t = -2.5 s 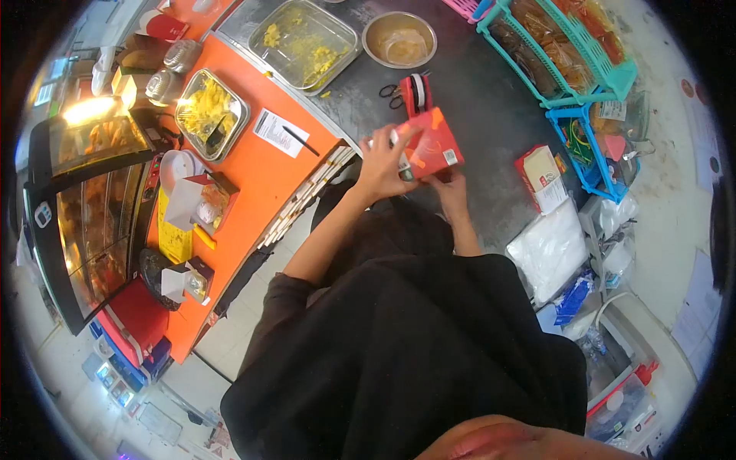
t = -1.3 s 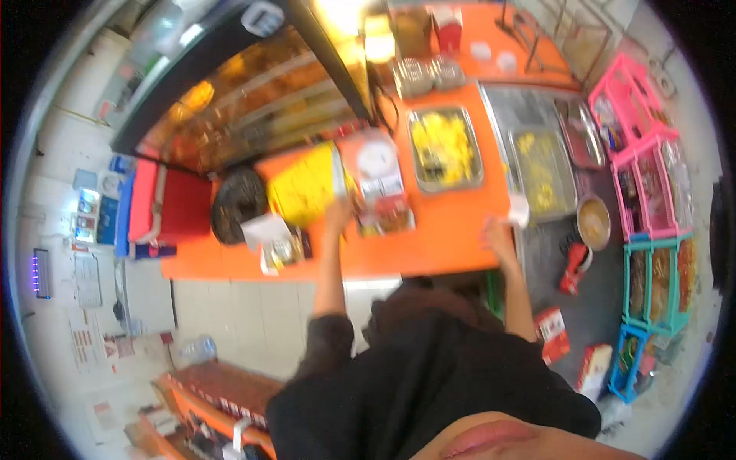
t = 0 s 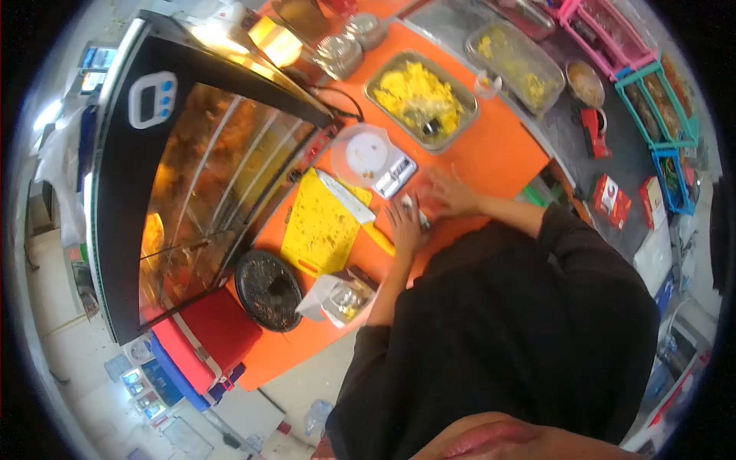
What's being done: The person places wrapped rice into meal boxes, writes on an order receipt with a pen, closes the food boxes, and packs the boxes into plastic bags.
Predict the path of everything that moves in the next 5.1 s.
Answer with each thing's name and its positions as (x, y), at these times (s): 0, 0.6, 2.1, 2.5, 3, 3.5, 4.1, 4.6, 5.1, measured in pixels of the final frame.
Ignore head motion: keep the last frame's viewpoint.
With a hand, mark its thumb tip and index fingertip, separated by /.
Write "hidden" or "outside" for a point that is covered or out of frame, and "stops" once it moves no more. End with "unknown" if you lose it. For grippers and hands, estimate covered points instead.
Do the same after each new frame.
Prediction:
red meal box: (423, 205) (516, 169) (631, 203) (631, 203) (631, 203) (631, 203) (631, 203) (604, 205) (615, 201)
white order receipt: (488, 84) (488, 84) (565, 103) (629, 174) (616, 178) (635, 155) (652, 210) (618, 209) (637, 212)
red tape dispenser: (595, 131) (595, 131) (595, 131) (595, 133) (578, 136) (582, 144) stops
left hand: (432, 223)/(414, 193) (504, 194)/(506, 156) (567, 102)/(558, 85) (628, 171)/(626, 155) (617, 184)/(604, 152) (635, 162)/(623, 135) (655, 182)/(656, 179) (628, 192)/(630, 191) (613, 219)/(640, 202)
right hand: (437, 214)/(421, 195) (514, 186)/(511, 189) (648, 144)/(639, 141) (629, 147)/(624, 134) (605, 158)/(600, 160) (612, 162)/(611, 166) (641, 240)/(631, 248) (601, 227)/(594, 232) (608, 222)/(602, 225)

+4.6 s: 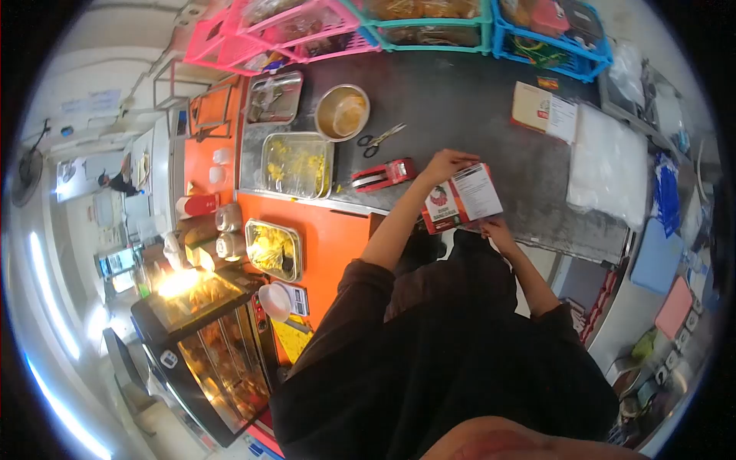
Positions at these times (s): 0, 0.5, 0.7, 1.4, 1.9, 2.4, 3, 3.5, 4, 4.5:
red meal box: (459, 200) (462, 190) (464, 194) (490, 197) (465, 191) (481, 170) (478, 159) stops
white order receipt: (476, 192) (467, 202) (470, 209) (490, 229) (479, 192) (495, 168) (509, 161) stops
white order receipt: hidden hidden hidden hidden hidden hidden (323, 402) (330, 396) (297, 372) (298, 320)
black pen: hidden hidden hidden hidden hidden hidden hidden (344, 249) (329, 315) (332, 297)
left hand: (470, 165)/(476, 156) (456, 226)/(468, 181) (456, 233)/(474, 184) (470, 247)/(497, 192) (440, 188)/(432, 175) (457, 169)/(441, 164) (339, 337)/(336, 332) (340, 389)/(336, 393) (327, 352)/(316, 346) (328, 310)/(312, 313)
right hand: (480, 219)/(477, 230) (488, 205)/(488, 209) (489, 193)/(489, 197) (527, 172)/(516, 173) (493, 167)/(485, 167) (499, 142)/(504, 146) (345, 225)/(344, 218) (332, 254)/(330, 252) (319, 314)/(320, 323) (318, 305)/(322, 305)

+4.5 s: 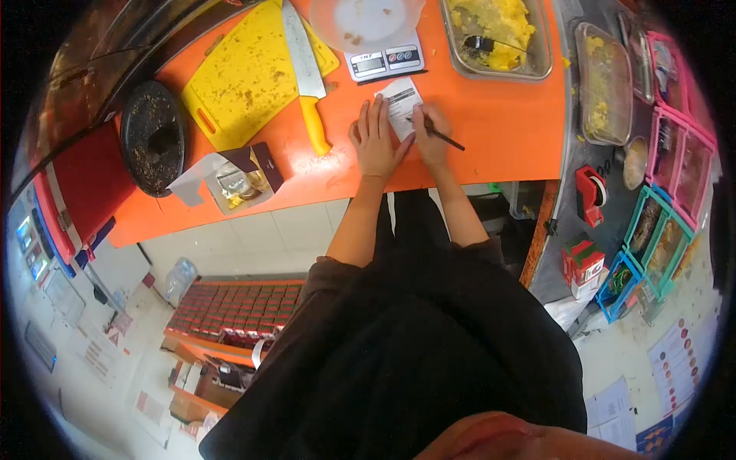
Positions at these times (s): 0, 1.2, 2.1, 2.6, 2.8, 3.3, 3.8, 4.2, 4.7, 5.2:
orange Mang Katsu box: (240, 181) (240, 181) (232, 183) (243, 195) (240, 201) (240, 195) (267, 200) (458, 198) (566, 204) (593, 202)
black pen: (439, 135) (434, 139) (416, 124) stops
red tape dispenser: (591, 194) (591, 194) (591, 194) (591, 194) (591, 194) (591, 194) (591, 194) (596, 206) (599, 213) (599, 213)
left hand: (413, 136)/(387, 103) (413, 141)/(383, 102) (199, 185)/(188, 170) (232, 220)/(214, 189) (241, 226)/(225, 187) (250, 222)/(229, 188) (273, 219)/(257, 185) (445, 221)/(463, 179) (540, 215)/(578, 188) (576, 217)/(612, 201)
right hand: (414, 114)/(413, 118) (405, 120)/(407, 123) (239, 165)/(230, 139) (266, 192)/(259, 168) (269, 216)/(230, 186) (261, 227)/(233, 185) (573, 196)/(588, 194) (583, 217)/(596, 224) (578, 225)/(574, 216) (569, 209)/(556, 208)

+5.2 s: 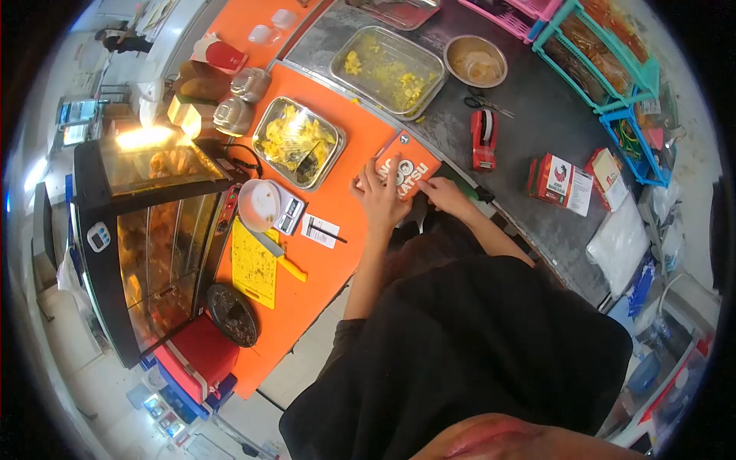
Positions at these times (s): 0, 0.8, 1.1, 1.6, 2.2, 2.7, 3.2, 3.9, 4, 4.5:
orange Mang Katsu box: (404, 168) (372, 186) (372, 186) (372, 186) (372, 186) (372, 186) (372, 186) (382, 185) (379, 183) (447, 210)
white order receipt: (320, 230) (320, 230) (321, 229) (350, 211) (415, 202) (393, 177) (392, 172) (391, 173) (390, 172) (459, 216)
red tape dispenser: (483, 139) (478, 141) (468, 146) (468, 146) (474, 140) (469, 145) stops
left hand: (411, 190)/(396, 154) (339, 203)/(317, 193) (317, 234)/(297, 229) (350, 218)/(338, 200) (416, 214)/(399, 163) (404, 199)/(395, 163) (377, 153)/(378, 141) (380, 153)/(382, 149) (378, 155)/(374, 137) (449, 242)/(479, 201)
right hand: (416, 187)/(418, 195) (484, 159)/(478, 154) (481, 173)/(477, 180) (344, 198)/(333, 198) (479, 159)/(481, 159) (485, 176)/(482, 181) (407, 195)/(403, 211) (406, 191)/(419, 187) (417, 195)/(429, 195) (611, 259)/(611, 256)

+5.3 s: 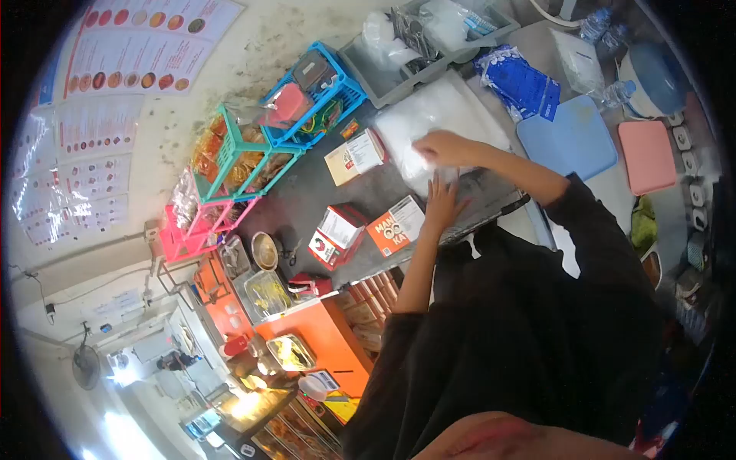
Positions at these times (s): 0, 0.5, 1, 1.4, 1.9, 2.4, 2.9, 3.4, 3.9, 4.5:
large clear plastic bag: (435, 136) (497, 214) (536, 195) (531, 207) (470, 243) (447, 226) (455, 210) (474, 187) (453, 294) (489, 207)
left hand: (467, 200)/(457, 169) (450, 271)/(460, 225) (513, 219)/(516, 205) (468, 207)/(474, 204) (483, 233)/(484, 223) (424, 226)/(420, 214) (418, 217)/(416, 209) (459, 218)/(462, 200) (419, 303)/(410, 280) (460, 217)/(451, 197)
right hand: (432, 160)/(427, 154) (540, 146)/(534, 135) (618, 156)/(615, 158) (602, 164)/(604, 157) (470, 250)/(473, 236) (478, 219)/(469, 204) (505, 188)/(499, 174) (456, 206)/(455, 183) (518, 243)/(510, 237) (517, 210)/(526, 190)

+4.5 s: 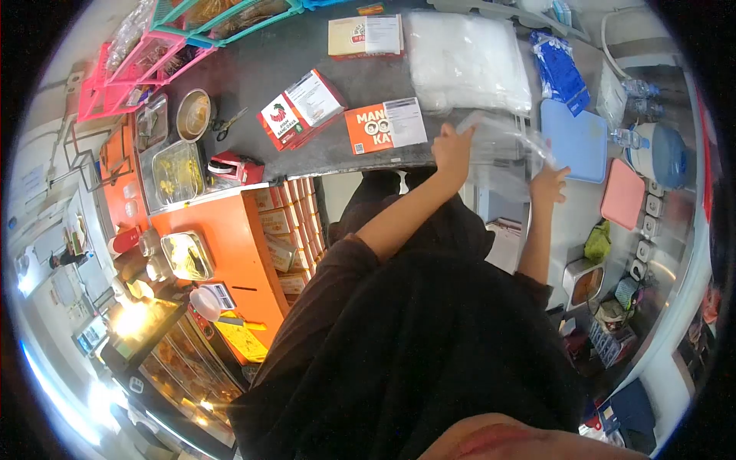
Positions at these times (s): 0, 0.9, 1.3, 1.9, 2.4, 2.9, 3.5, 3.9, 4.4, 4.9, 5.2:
orange Mang Katsu box: (385, 125) (394, 140) (425, 130) (408, 136) stops
white order receipt: (405, 122) hidden hidden (425, 130) (425, 137) (432, 129) stops
large clear plastic bag: (503, 149) (449, 136) (413, 127) (415, 129) (426, 128) (420, 130) stops
left hand: (460, 145)/(462, 122) (383, 148)/(390, 125) (364, 158)/(368, 120) (375, 169)/(380, 129) (427, 156)/(403, 124) (345, 162)/(357, 138) outside outside outside outside outside
right hand: (526, 167)/(540, 154) (391, 175)/(401, 119) (411, 155)/(405, 114) (450, 136)/(444, 123) (475, 164)/(481, 166) outside outside outside outside outside outside

